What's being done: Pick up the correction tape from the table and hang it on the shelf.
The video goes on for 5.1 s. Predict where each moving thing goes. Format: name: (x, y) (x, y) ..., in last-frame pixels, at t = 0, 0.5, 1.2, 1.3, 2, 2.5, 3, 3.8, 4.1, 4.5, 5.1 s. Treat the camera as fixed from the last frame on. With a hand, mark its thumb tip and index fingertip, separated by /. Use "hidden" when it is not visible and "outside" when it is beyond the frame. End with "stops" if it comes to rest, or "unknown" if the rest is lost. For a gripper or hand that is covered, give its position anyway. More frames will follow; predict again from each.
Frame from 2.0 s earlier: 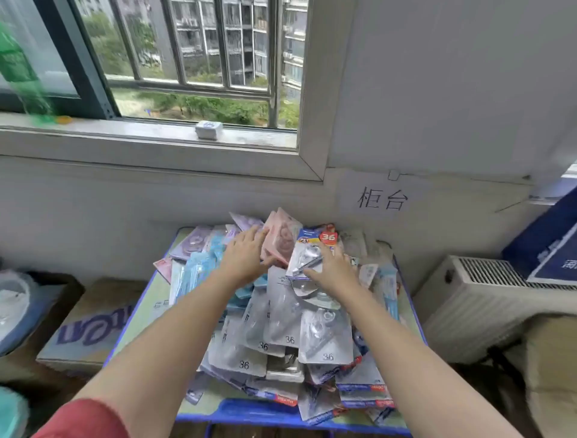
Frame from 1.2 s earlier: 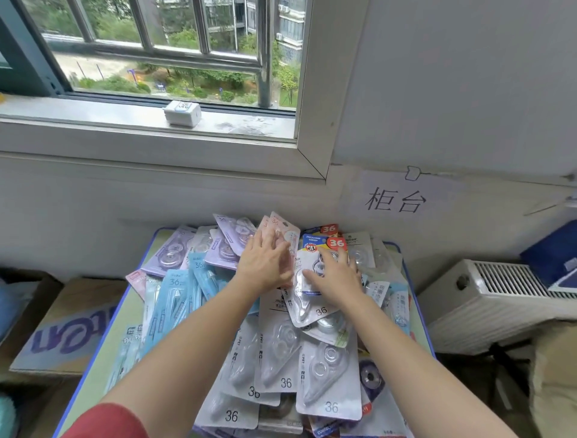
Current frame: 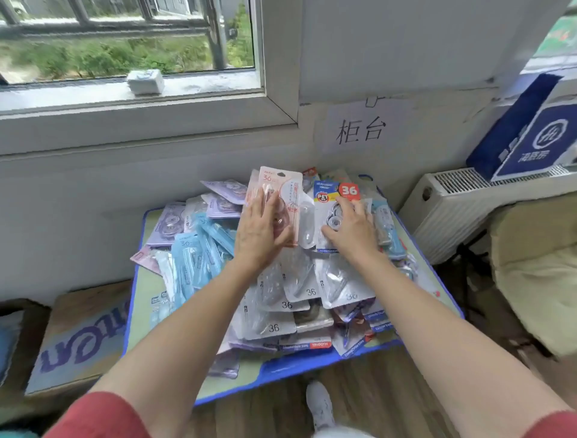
pink correction tape pack: (279, 206) (341, 309) outside outside hidden hidden hidden hidden hidden hidden hidden
blue and red correction tape pack: (335, 215) (406, 375) outside hidden hidden hidden hidden hidden hidden hidden hidden
left hand: (290, 222)/(273, 187) (344, 354)/(342, 291) outside outside unknown
right hand: (323, 226)/(336, 196) (387, 376)/(425, 344) outside unknown

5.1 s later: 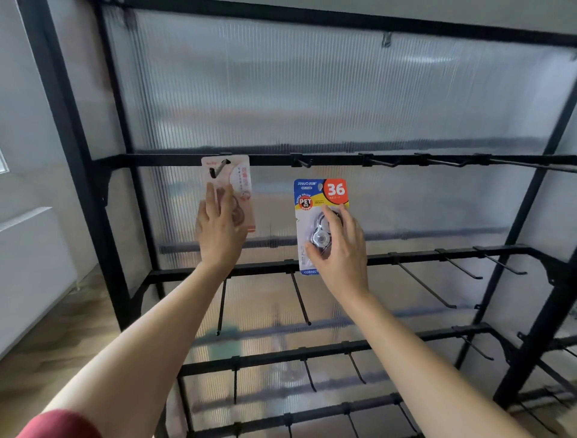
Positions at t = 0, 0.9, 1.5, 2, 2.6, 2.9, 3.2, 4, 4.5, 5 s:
blue and red correction tape pack: (322, 226) (305, 203) (296, 193) (302, 214) hidden hidden hidden hidden hidden hidden
left hand: (247, 223)/(226, 184) (246, 232)/(227, 196) (247, 246)/(232, 210) (290, 349)/(274, 306) outside unknown
right hand: (304, 243)/(324, 213) (291, 220)/(308, 186) (300, 217)/(308, 185) (332, 346)/(336, 306) outside unknown

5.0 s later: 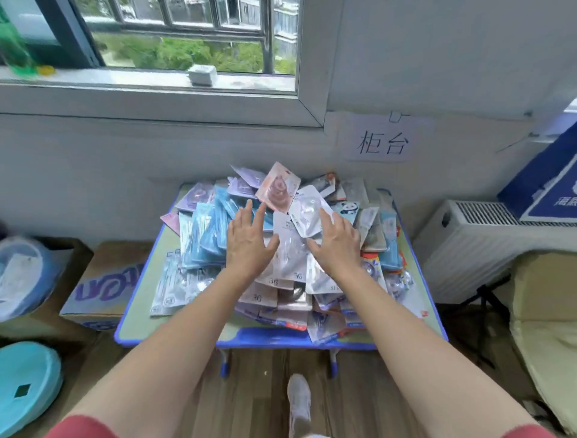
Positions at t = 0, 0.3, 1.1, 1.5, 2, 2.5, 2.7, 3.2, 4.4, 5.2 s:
pink correction tape pack: (279, 187) (279, 187) (283, 179) (286, 173) (311, 192) (375, 325) outside hidden hidden hidden
white correction tape pack: (308, 210) (308, 210) (312, 202) (324, 197) (360, 230) (411, 421) outside hidden hidden hidden
left hand: (275, 231)/(260, 199) (283, 194)/(274, 169) (294, 202)/(283, 172) (293, 197)/(282, 167) (314, 220)/(310, 181) (358, 364)/(378, 316) outside unknown
right hand: (308, 235)/(322, 205) (291, 222)/(307, 193) (302, 223)/(314, 189) (310, 216)/(330, 184) (333, 238)/(373, 216) (367, 415)/(439, 424) outside unknown

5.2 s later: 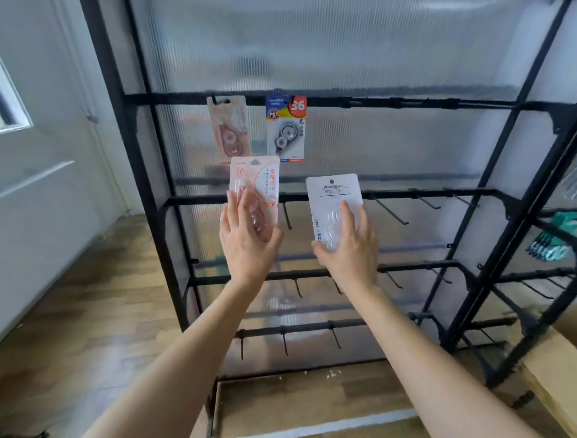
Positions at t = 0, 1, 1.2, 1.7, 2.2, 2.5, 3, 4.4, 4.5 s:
pink correction tape pack: (254, 199) (223, 137) (230, 129) stops
white correction tape pack: (336, 214) (305, 167) (316, 161) (325, 151) (359, 139) (364, 137) (371, 130) (347, 126) (347, 126)
left hand: (279, 224)/(248, 189) (246, 160)/(217, 129) (250, 151)/(225, 120) (250, 143)/(228, 117) (293, 152)/(277, 125) (307, 154)/(292, 125) (308, 155)/(293, 128) (294, 193)/(280, 167) (294, 212)/(280, 186)
right hand: (313, 242)/(342, 204) (286, 194)/(310, 158) (298, 188)/(321, 154) (306, 176)/(329, 143) (337, 168)/(365, 133) (344, 159)/(372, 122) (349, 153)/(376, 123) (325, 200)/(337, 174) (324, 218)/(337, 190)

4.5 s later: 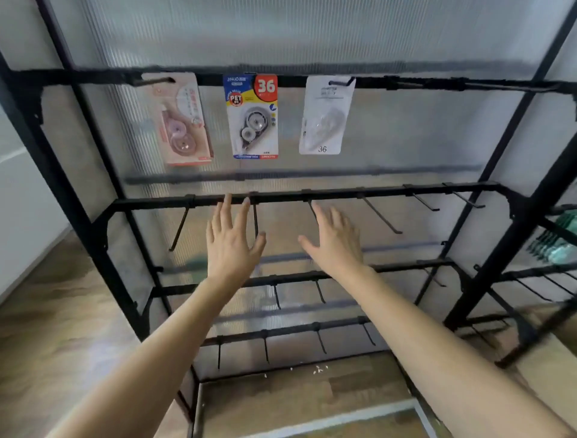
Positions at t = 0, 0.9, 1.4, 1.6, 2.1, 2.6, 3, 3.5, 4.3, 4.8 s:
left hand: (262, 227)/(243, 193) outside unknown
right hand: (300, 233)/(316, 197) outside unknown

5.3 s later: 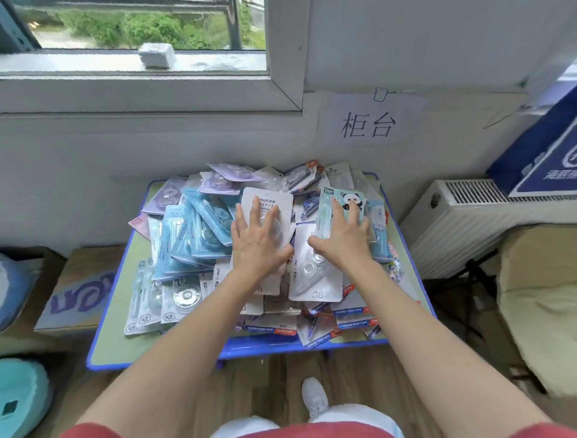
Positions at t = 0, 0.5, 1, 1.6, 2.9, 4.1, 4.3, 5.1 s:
white correction tape pack: (266, 228) (295, 284) outside outside hidden hidden hidden hidden
teal panda correction tape pack: (341, 219) (375, 314) outside hidden hidden hidden hidden hidden
left hand: (290, 242)/(276, 203) (316, 320)/(316, 267) outside unknown
right hand: (311, 236)/(335, 197) (328, 320)/(379, 291) outside unknown

